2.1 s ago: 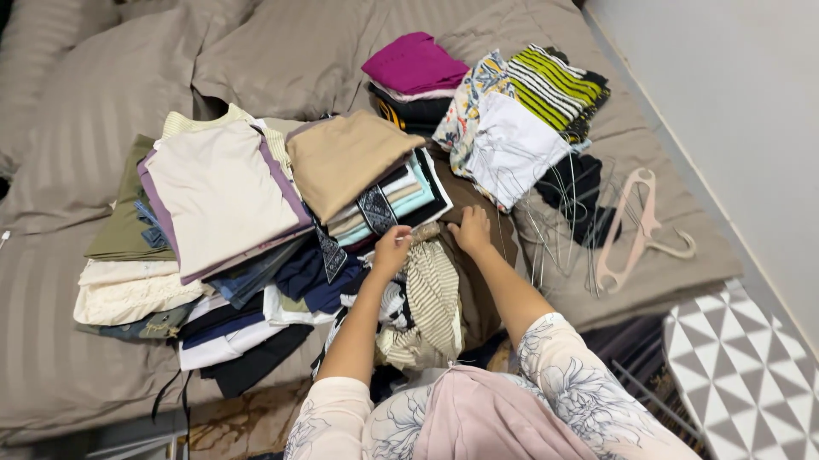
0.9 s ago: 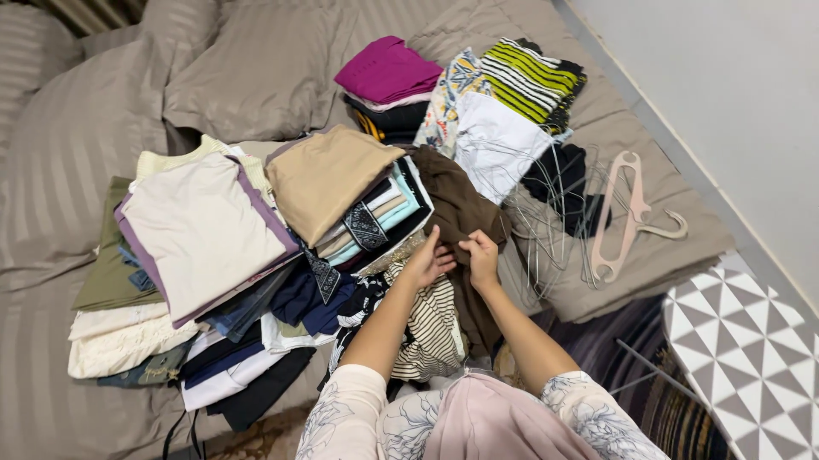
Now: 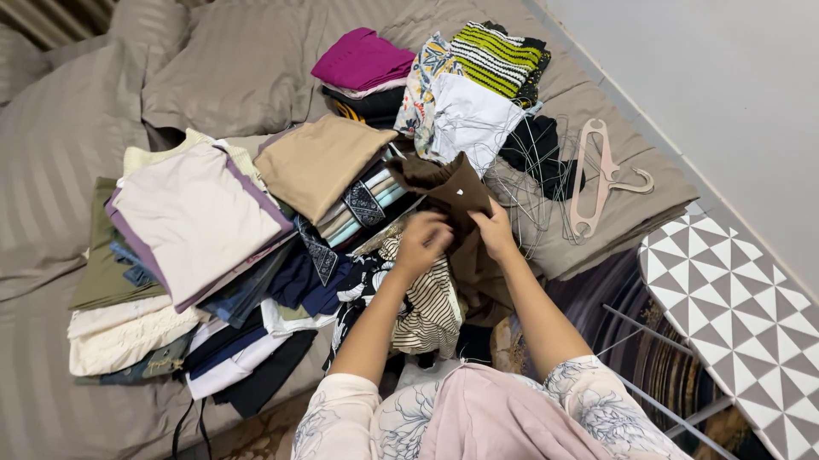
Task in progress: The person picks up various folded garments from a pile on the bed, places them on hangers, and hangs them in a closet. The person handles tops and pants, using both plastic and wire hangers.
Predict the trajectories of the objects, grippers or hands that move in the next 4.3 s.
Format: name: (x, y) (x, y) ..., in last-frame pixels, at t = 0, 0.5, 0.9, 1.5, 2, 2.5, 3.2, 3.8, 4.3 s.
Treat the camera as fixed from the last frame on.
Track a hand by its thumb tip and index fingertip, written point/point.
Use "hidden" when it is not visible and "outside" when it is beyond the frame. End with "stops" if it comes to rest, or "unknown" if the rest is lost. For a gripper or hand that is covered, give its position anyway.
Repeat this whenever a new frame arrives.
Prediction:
brown trousers: (463, 230) (451, 242) (447, 249) (457, 246) (477, 248) (482, 236) stops
left hand: (448, 236)/(445, 229) (423, 239)/(403, 215) (421, 236)/(407, 230) (437, 224)/(440, 223) (464, 198)/(468, 205) (484, 176)/(471, 191) (497, 172)/(488, 184) (495, 181)/(493, 187) (490, 182)/(476, 192)
right hand: (469, 210)/(466, 194) (455, 227)/(449, 217) (443, 235)/(450, 220) (443, 234)/(444, 223) (465, 215)/(468, 202) (489, 183)/(486, 186) (499, 181)/(503, 178) (503, 187)/(504, 187) (570, 236)/(573, 247)

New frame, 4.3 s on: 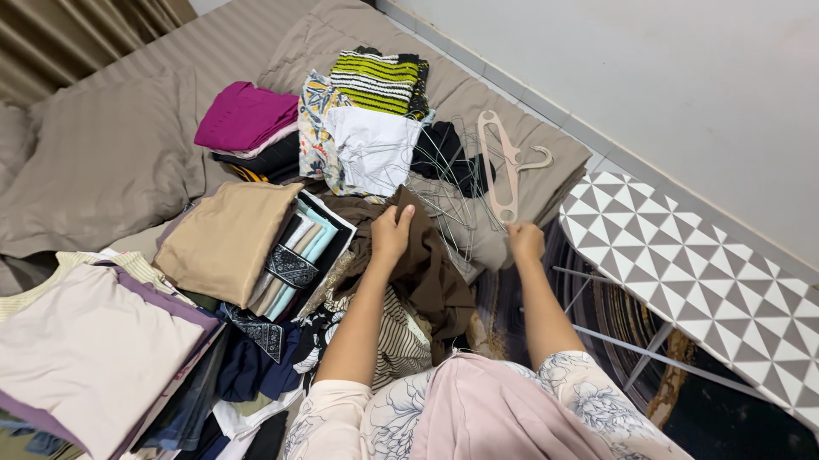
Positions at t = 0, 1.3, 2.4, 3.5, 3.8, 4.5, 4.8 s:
brown trousers: (422, 262) (396, 257) (407, 259) (442, 309) (452, 331) (439, 347) (504, 386)
dark grey wire hanger: hidden (450, 209) (473, 200) (499, 222) (495, 273) (530, 359) (620, 376)
left hand: (411, 206)/(402, 218) (354, 223)/(362, 229) (377, 250)/(376, 236) (420, 265)/(443, 255) (436, 287)/(451, 285) (368, 335)/(377, 320) (434, 368)/(450, 363)
right hand: (507, 222)/(513, 230) (436, 190)/(447, 178) (488, 167)/(486, 160) (517, 208)/(498, 224) (483, 275)/(487, 278) (518, 340)/(519, 355) (630, 363)/(607, 379)

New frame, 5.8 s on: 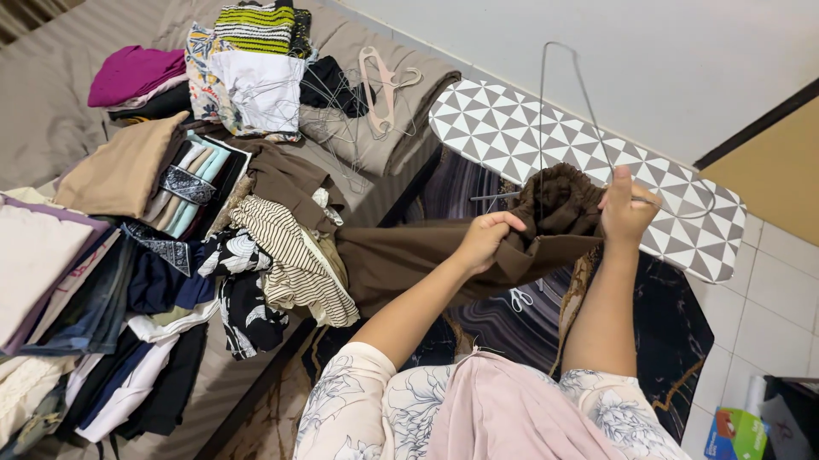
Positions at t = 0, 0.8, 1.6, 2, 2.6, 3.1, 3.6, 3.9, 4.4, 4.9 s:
brown trousers: (525, 245) (586, 259) (470, 245) (315, 224) (320, 222) (319, 211) (320, 211) (324, 211) (317, 205) (303, 205)
dark grey wire hanger: (578, 160) (668, 174) (561, 137) (448, 164) (357, 158) (340, 137) stops
silver wire hanger: (390, 112) (390, 112) (390, 112) (390, 112) (390, 112) (390, 112) (390, 112) (394, 100) (384, 86) (353, 87)
left hand: (510, 230)/(519, 227) (562, 236)/(582, 227) (419, 209)/(424, 197) (259, 222)/(253, 210) (239, 193)/(231, 181) (264, 176)/(265, 166) (268, 172)/(271, 164) (271, 171)/(272, 164) (260, 163)/(262, 159) (267, 162)/(268, 157)
right hand: (623, 167)/(606, 203) (702, 194)/(691, 221) (608, 155)/(584, 159) (492, 125)/(484, 125) (369, 143)/(364, 145) (309, 122)/(307, 120) (418, 118)/(426, 110) (418, 116)/(422, 112) (412, 97)/(410, 97) (375, 78)/(372, 76)

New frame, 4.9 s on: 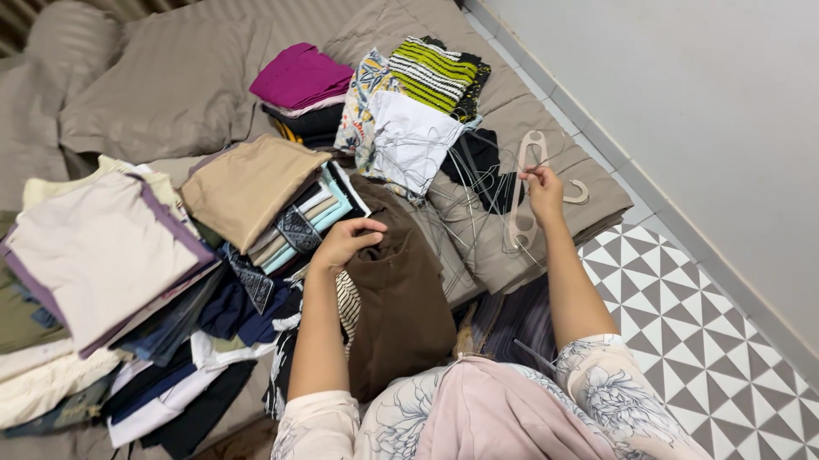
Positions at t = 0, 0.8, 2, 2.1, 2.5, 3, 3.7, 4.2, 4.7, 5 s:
brown trousers: (397, 300) (439, 391) outside outside outside outside outside outside outside outside
silver wire hanger: (512, 204) (510, 345) outside outside outside outside outside outside outside outside
left hand: (380, 239)/(383, 230) (405, 330)/(421, 332) outside outside outside outside outside outside outside outside
right hand: (530, 173)/(526, 167) (510, 268)/(500, 284) outside outside outside outside outside outside outside outside

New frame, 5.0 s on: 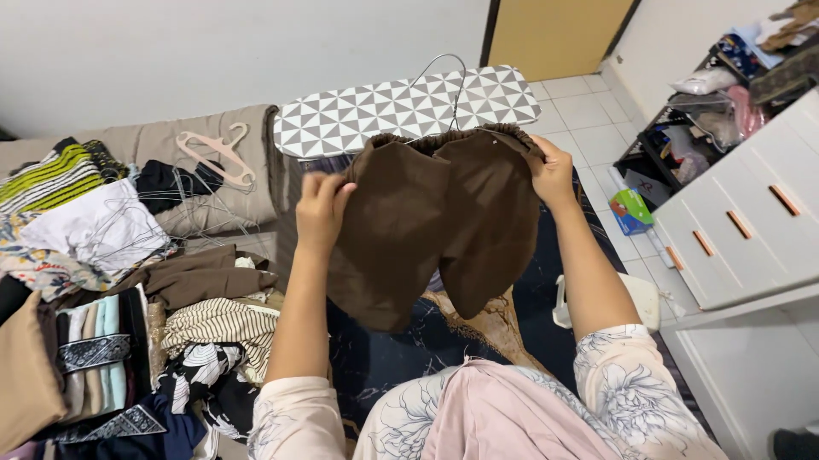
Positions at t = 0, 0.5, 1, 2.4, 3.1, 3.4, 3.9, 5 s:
brown trousers: (433, 217) (457, 214) (519, 228) (775, 322) outside outside outside outside
silver wire hanger: (450, 133) (470, 139) (573, 156) outside outside outside outside outside
left hand: (352, 183)/(340, 177) (394, 154)/(384, 145) (477, 166)/(473, 159) outside outside outside outside outside
right hand: (527, 154)/(523, 137) (577, 179)/(562, 173) (658, 216)/(660, 204) outside outside outside outside outside

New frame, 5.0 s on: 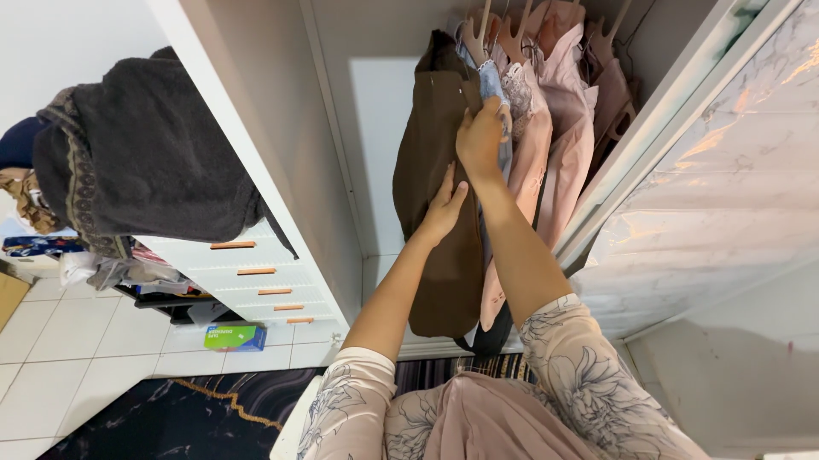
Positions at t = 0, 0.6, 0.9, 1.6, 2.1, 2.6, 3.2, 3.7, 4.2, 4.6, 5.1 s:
left hand: (466, 183)/(452, 162) (441, 208)/(433, 195) (402, 238)/(401, 228) (245, 349)/(234, 328) outside outside unknown
right hand: (470, 110)/(485, 102) (467, 131)/(491, 119) (464, 185)/(490, 172) (341, 278)/(364, 255) outside outside unknown

